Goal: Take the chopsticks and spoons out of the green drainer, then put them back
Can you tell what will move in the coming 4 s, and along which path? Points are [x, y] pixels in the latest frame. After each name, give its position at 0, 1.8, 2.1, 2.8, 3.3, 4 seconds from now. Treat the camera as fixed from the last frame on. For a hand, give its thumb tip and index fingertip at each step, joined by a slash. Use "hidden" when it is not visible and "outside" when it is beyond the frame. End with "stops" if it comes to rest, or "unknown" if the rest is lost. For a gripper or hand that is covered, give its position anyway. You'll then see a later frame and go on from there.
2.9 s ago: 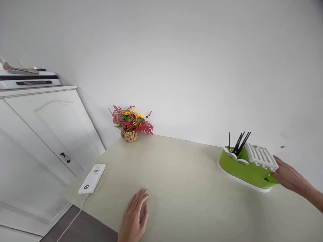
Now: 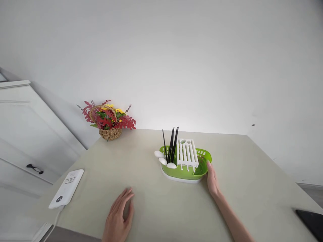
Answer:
bunch of black chopsticks: [172, 146] [146, 129] [124, 164] [117, 172] [108, 181] [113, 178]
bunch of white spoons: [164, 161] [164, 161] [164, 161] [164, 161] [164, 161] [170, 164]
left hand: [133, 205]/[134, 194] [131, 119]/[128, 121] [125, 140]/[121, 140] [128, 156]/[126, 157] [133, 156]/[131, 152] [182, 173]/[176, 164]

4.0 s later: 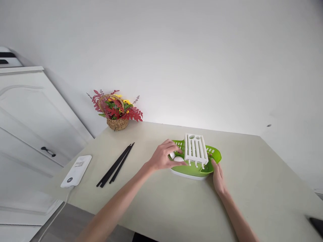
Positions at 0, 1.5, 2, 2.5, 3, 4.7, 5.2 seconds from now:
green drainer with white rack: [194, 159] [194, 159] [194, 159] [194, 159] [194, 159] [190, 158] [167, 138]
bunch of white spoons: [175, 157] [163, 129] [137, 152] [134, 166] [136, 169] [140, 171] [140, 171]
left hand: [188, 165]/[183, 156] [156, 107]/[156, 119] [145, 132]/[140, 139] [148, 148]/[140, 155] [148, 150]/[140, 157] [211, 172]/[210, 153] [170, 136]/[173, 125]

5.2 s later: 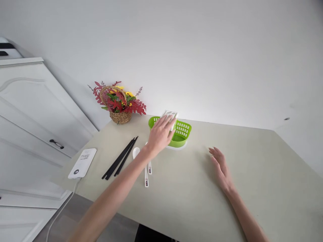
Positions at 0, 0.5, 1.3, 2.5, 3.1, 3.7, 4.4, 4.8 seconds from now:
green drainer with white rack: [171, 132] [147, 125] [145, 127] [144, 129] stops
bunch of black chopsticks: [121, 158] [121, 158] [121, 158] [121, 158] [121, 158] [121, 158] [112, 166] [113, 165]
left hand: [175, 129]/[178, 117] [147, 120]/[148, 110] [144, 125]/[146, 118] [107, 170]/[107, 170] [108, 169]/[107, 170] [107, 170]/[107, 171] [106, 171]/[107, 171] [108, 169]/[108, 169]
right hand: [212, 158]/[213, 148] [208, 158]/[209, 150] [206, 159]/[207, 152] [205, 162]/[205, 156] [205, 162]/[206, 156] [203, 160]/[203, 156] [152, 144]/[149, 135] [152, 143]/[150, 136]

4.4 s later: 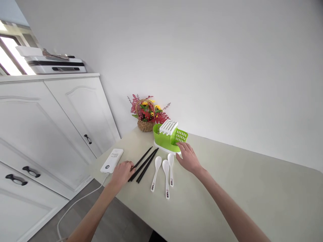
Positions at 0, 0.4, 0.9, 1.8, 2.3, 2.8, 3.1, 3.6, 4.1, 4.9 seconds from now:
green drainer with white rack: [170, 139] [170, 139] [171, 139] [188, 144] [214, 155] [229, 164] [232, 167] [240, 174] stops
pair of black chopsticks: hidden hidden hidden hidden hidden hidden hidden [146, 156] [161, 144] [218, 195]
left hand: [133, 169]/[133, 169] [136, 167]/[134, 168] [143, 170]/[141, 166] [143, 169]/[140, 166] [142, 163]/[140, 163] [142, 163]/[140, 164] [139, 163]/[138, 164] [138, 161]/[137, 164] [161, 153]/[159, 153] [216, 202]/[215, 203]
right hand: [178, 153]/[176, 144] [177, 152]/[175, 145] [179, 153]/[177, 145] [199, 161]/[198, 151] [230, 177]/[228, 166] [247, 188]/[246, 178] [251, 192]/[250, 181] [259, 201]/[258, 192] [260, 201]/[260, 189] [225, 195]/[222, 179]

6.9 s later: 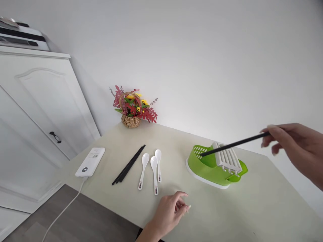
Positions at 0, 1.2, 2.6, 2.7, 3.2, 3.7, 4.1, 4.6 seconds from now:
pair of black chopsticks: hidden hidden [133, 156] [132, 155] [144, 147] [185, 178] [188, 184] [187, 185]
left hand: [190, 208]/[190, 200] [184, 203]/[185, 207] [126, 162]/[125, 164] [125, 161]/[124, 163] [140, 155]/[139, 156] [191, 181]/[186, 179] [194, 184]/[188, 183] [197, 190]/[194, 190]

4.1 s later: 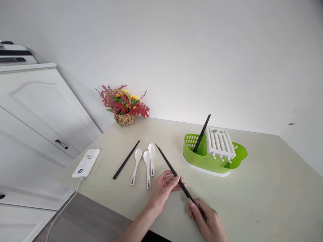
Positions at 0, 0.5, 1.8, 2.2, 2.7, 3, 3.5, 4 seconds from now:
pair of black chopsticks: [177, 177] [177, 178] [178, 182] [178, 182] [178, 182] [172, 180] [172, 119] [196, 129]
left hand: [180, 177]/[178, 175] [184, 183]/[183, 182] [179, 179]/[184, 181] [179, 178]/[184, 181] [178, 179]/[183, 180] [167, 167]/[170, 171] [173, 114]/[171, 115] [206, 124]/[199, 124]
right hand: [191, 204]/[190, 216] [192, 202]/[186, 204] [191, 203]/[187, 206] [191, 204]/[188, 211] [190, 203]/[186, 205] unknown

